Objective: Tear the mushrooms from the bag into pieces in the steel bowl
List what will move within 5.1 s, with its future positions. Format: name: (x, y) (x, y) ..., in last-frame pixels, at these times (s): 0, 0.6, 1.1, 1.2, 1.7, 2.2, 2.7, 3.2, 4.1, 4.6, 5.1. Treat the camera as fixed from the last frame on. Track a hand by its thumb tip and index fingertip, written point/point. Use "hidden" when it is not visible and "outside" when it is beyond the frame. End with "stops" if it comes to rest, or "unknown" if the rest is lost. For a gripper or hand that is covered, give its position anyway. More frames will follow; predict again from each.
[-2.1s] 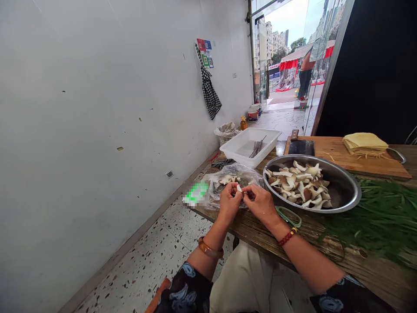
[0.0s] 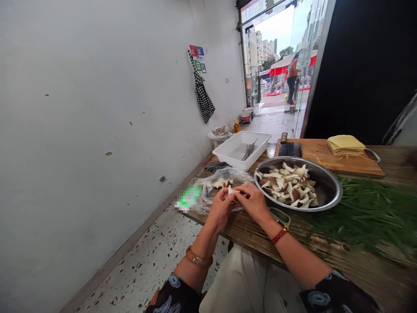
oyster mushroom: (232, 191) (257, 162) hidden hidden hidden hidden hidden hidden hidden hidden hidden
oyster mushroom: hidden hidden hidden hidden (220, 184) (220, 183) (234, 193) (234, 198) (230, 197) (235, 182) hidden
left hand: (236, 193)/(234, 191) (260, 167)/(260, 160) (244, 184)/(248, 182) (227, 186)/(231, 184) (218, 189)/(220, 181) (218, 186)/(220, 185) (236, 197)/(234, 194) (234, 201)/(234, 200) (226, 196)/(227, 191) (237, 179)/(234, 179) (255, 179)/(257, 174)

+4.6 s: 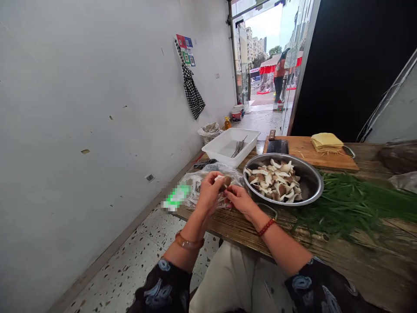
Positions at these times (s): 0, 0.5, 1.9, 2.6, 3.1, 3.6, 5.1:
green-handled scissors: (268, 211) (268, 211) (268, 211) (268, 211) (246, 211) (258, 226) (226, 227)
oyster mushroom: hidden hidden (223, 198) (218, 204) (210, 208) stops
left hand: (226, 178)/(223, 178) (243, 177)/(245, 172) (220, 200)/(219, 200) (220, 203)/(220, 203) (210, 203)/(213, 204) stops
right hand: (222, 191)/(223, 193) (226, 192)/(222, 191) (225, 191)/(223, 190) (225, 194)/(220, 191) (261, 219)/(256, 212) (263, 234)/(264, 219) (226, 231)/(226, 217)

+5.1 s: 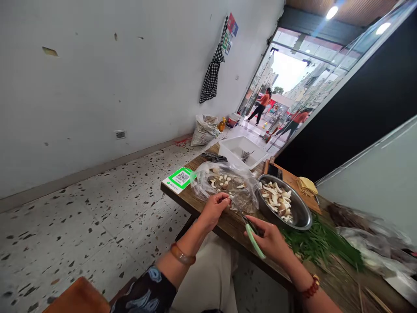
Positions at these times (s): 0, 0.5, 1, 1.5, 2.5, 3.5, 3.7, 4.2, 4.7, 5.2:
green-handled scissors: (249, 228) (247, 213) (269, 223) stops
oyster mushroom: (229, 203) (231, 202) (231, 201) (236, 200) (235, 199) (245, 196) (246, 197) (244, 194) (248, 190) (289, 181)
left hand: (233, 199)/(232, 203) (233, 196)/(231, 197) (233, 199)/(229, 198) (238, 206)/(236, 202) (239, 203)/(236, 202) (250, 201)/(248, 192) (251, 202)/(248, 193) (247, 198)/(245, 197) (255, 194)/(249, 192) (296, 182)/(290, 180)
right hand: (246, 232)/(242, 218) (252, 221)/(248, 209) (231, 208)/(231, 203) (238, 208)/(238, 206) (238, 204)/(235, 203) (247, 199)/(244, 199) (248, 199)/(244, 199) (246, 199)/(245, 199) (246, 194)/(243, 194) (243, 198)/(242, 199)

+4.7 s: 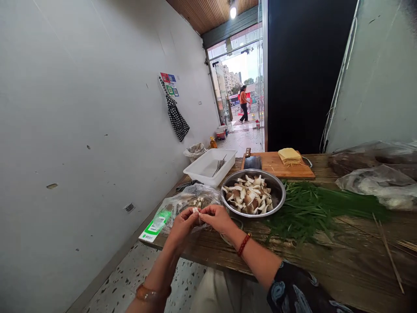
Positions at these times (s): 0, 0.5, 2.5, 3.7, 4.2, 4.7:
oyster mushroom: (197, 212) (227, 182) hidden hidden hidden hidden
oyster mushroom: hidden hidden hidden (193, 208) (200, 221) (199, 220)
left hand: (200, 214)/(201, 213) (231, 180)/(231, 179) (211, 212)/(216, 207) (191, 211)/(193, 206) (200, 222)/(198, 217) (201, 222)/(201, 222)

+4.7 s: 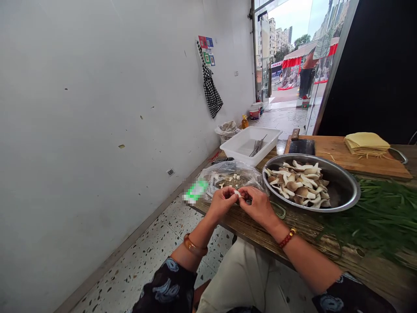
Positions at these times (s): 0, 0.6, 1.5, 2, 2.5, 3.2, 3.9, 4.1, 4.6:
oyster mushroom: (237, 193) (240, 194) (238, 192) (252, 171) hidden hidden hidden hidden hidden
left hand: (239, 196)/(238, 196) (241, 199)/(242, 197) (237, 194)/(236, 191) (255, 173)/(254, 170) (237, 176)/(240, 176) (220, 177)/(222, 175) (225, 173)/(223, 172) (222, 174)/(221, 175) (222, 183)/(223, 180)
right hand: (243, 197)/(238, 195) (244, 198)/(241, 196) (240, 192)/(241, 190) (243, 185)/(245, 189) (242, 189)/(243, 189) (241, 191)/(242, 191) (241, 192)/(241, 191) (241, 193)/(241, 191) (237, 197)/(230, 189)

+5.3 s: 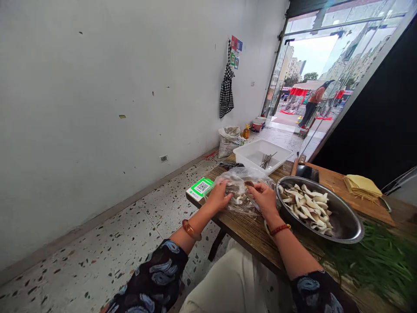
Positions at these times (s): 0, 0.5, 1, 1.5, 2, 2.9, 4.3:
oyster mushroom: (249, 184) (255, 207) (247, 227) (246, 229) (245, 231) (257, 236) hidden
left hand: (232, 194)/(231, 182) (229, 201)/(232, 195) (244, 225)/(243, 225) (245, 233)/(245, 231) (244, 235)/(246, 236) (254, 236)/(254, 237) (257, 188)/(256, 188)
right hand: (248, 186)/(251, 189) (258, 207)/(259, 203) (250, 232)/(251, 227) (248, 236)/(249, 231) (249, 236)/(247, 235) (260, 236)/(259, 237) (318, 247)/(309, 239)

